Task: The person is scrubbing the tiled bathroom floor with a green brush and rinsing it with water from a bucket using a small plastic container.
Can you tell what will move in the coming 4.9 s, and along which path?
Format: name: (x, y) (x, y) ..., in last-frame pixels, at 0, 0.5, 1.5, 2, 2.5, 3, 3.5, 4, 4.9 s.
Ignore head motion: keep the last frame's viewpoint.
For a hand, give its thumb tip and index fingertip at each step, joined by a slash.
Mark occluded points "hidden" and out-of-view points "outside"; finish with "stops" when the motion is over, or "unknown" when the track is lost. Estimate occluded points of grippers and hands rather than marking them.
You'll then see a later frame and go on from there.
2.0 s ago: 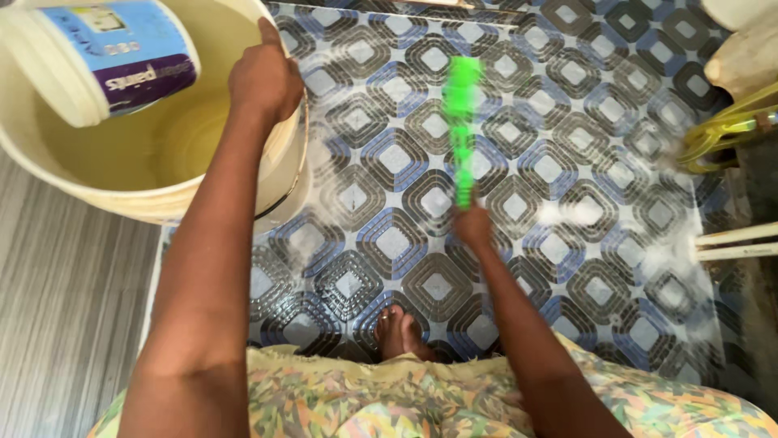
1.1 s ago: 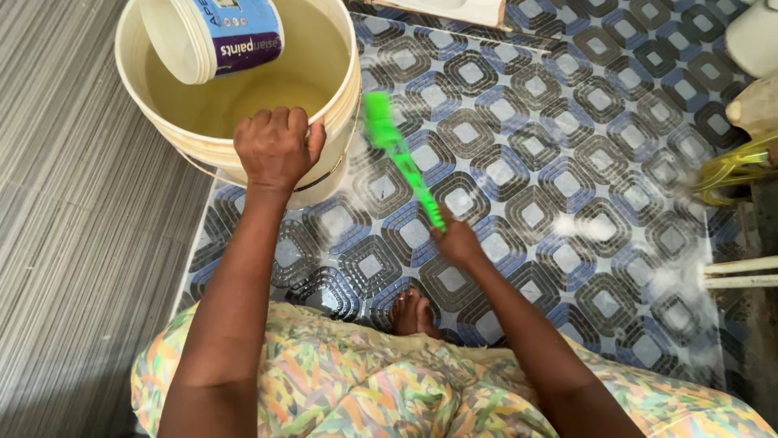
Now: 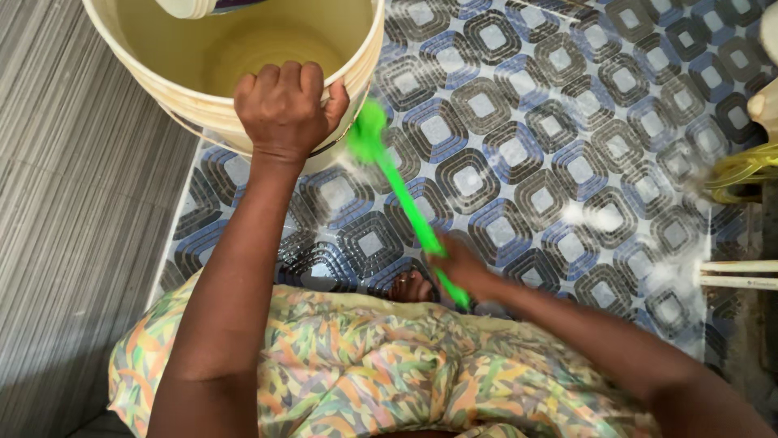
green scrub brush: (401, 195) (403, 199) (375, 243) (602, 184) (421, 164) (623, 199) (534, 142) (490, 146) (441, 139)
left hand: (330, 76)/(305, 91) (332, 73)/(309, 86) (337, 72)/(312, 83) (338, 78)/(313, 92) (335, 88)/(306, 101) (371, 89)/(306, 85) (369, 75)/(329, 76) (363, 65)/(320, 72) (368, 58)/(330, 71)
right hand: (429, 255)/(430, 231) (445, 276)/(444, 248) (455, 293)/(462, 281) (584, 229)/(590, 236) (457, 233)/(470, 207) (574, 238)/(578, 241) (526, 208)/(546, 200) (489, 215)/(501, 202) (462, 211)/(475, 190)

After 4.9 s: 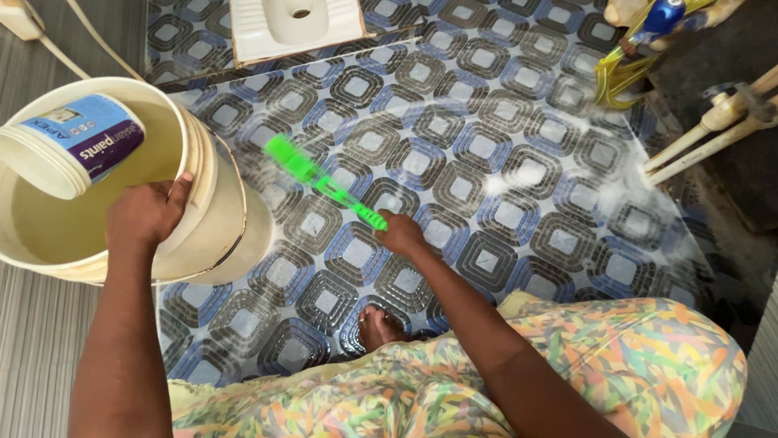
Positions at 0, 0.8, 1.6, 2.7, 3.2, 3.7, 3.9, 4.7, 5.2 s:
green scrub brush: (328, 186) (358, 169) (385, 144) (428, 206) (482, 214) (362, 181) (468, 208) (411, 186) (402, 192)
left hand: (186, 175)/(175, 196) (182, 181)/(174, 202) (196, 182)/(192, 148) (378, 267)/(378, 228) (421, 275)/(435, 238) (368, 247)/(350, 212) (425, 282)/(432, 243) (416, 253)/(399, 236) (401, 258)/(390, 220)
right hand: (379, 233)/(384, 210) (395, 223)/(401, 205) (409, 200)/(417, 191) (519, 210)/(527, 155) (512, 220)/(512, 166) (514, 174)/(528, 120) (485, 177)/(488, 124) (392, 220)/(393, 216) (386, 217)/(386, 222)

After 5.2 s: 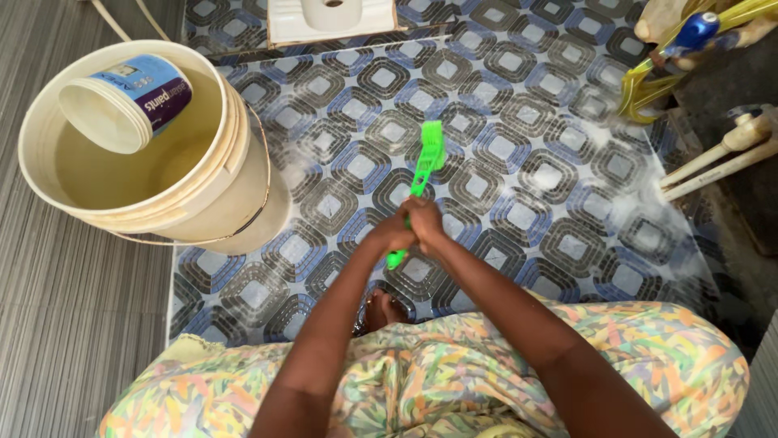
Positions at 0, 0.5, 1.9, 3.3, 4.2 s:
green scrub brush: (421, 180) (425, 165) (394, 137) (357, 173) (354, 83)
small plastic paint container with blue label: (126, 102) (126, 102) (126, 102) (269, 91) (273, 94)
left hand: (416, 242)/(407, 206) (436, 217)/(414, 196) (407, 207)/(405, 194) (262, 113)/(254, 103) (260, 115)/(257, 110)
right hand: (403, 203)/(402, 209) (434, 184)/(426, 185) (404, 189)/(410, 161) (411, 218)/(406, 183) (389, 130)/(393, 120)

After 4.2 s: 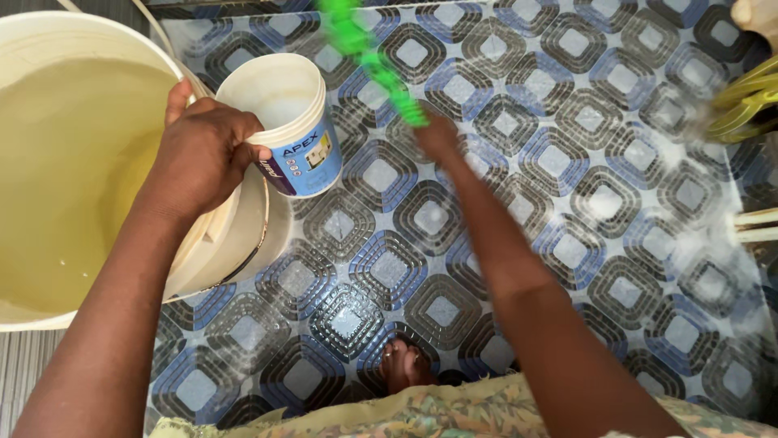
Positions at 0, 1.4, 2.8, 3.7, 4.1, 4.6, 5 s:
green scrub brush: (374, 64) (349, 200) (641, 126) (648, 144) (357, 146) (669, 88) (392, 119)
left hand: (263, 151)/(259, 144) (262, 144)/(243, 137) (269, 144)/(247, 138) (266, 145)/(245, 141) (262, 139)/(240, 136) (266, 144)/(245, 140) (260, 136)/(238, 132)
right hand: (414, 130)/(419, 115) (385, 251)/(393, 237) (572, 161)/(582, 162) (585, 178)/(598, 174) (413, 197)/(419, 171) (613, 130)/(614, 137) (461, 166)/(460, 138)

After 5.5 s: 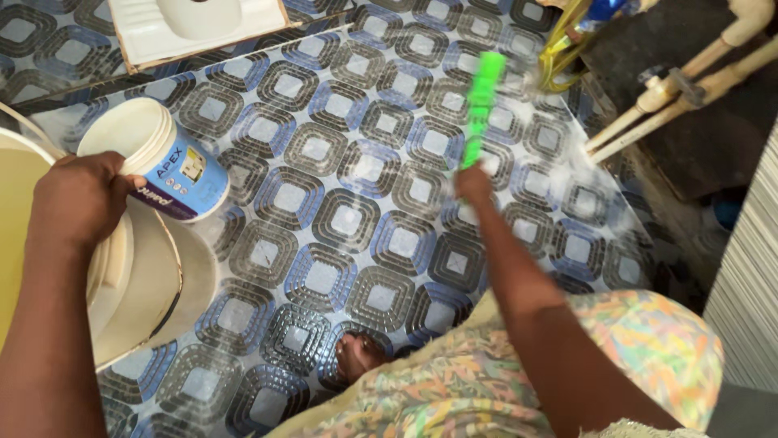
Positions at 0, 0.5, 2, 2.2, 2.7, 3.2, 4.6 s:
green scrub brush: (479, 116) (505, 171) (283, 227) (446, 135) (244, 219) (445, 91) (452, 134)
left hand: (142, 179)/(118, 182) (134, 173)/(112, 179) (144, 176)/(130, 169) (143, 176)/(130, 171) (140, 176)/(126, 169) (154, 176)/(139, 174) (148, 173)/(133, 172)
right hand: (438, 188)/(450, 179) (475, 239)/(481, 238) (326, 255)/(330, 229) (433, 179)/(446, 158) (282, 230)/(275, 203) (381, 149)/(391, 128) (444, 187)/(451, 182)

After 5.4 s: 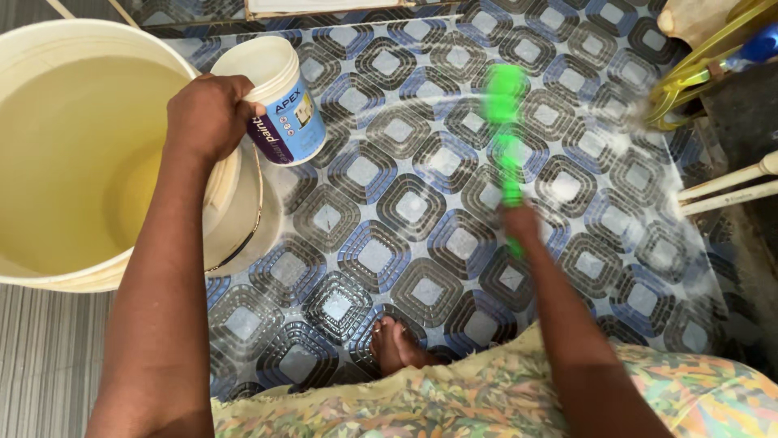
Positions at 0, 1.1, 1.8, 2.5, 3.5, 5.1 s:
green scrub brush: (507, 148) (515, 80) (528, 77) (521, 113) (534, 140) (501, 161)
small plastic paint container with blue label: (272, 100) (275, 100) (277, 100) (276, 95) (251, 81) (155, 136)
left hand: (260, 105)/(250, 99) (265, 106)/(249, 106) (265, 106)/(252, 104) (262, 99)/(251, 92) (255, 98)/(244, 97) (15, 139)/(16, 126)
right hand: (502, 201)/(508, 201) (483, 129)/(487, 134) (509, 122)/(508, 127) (511, 177)/(516, 173) (524, 200)/(534, 198) (484, 222)/(499, 215)

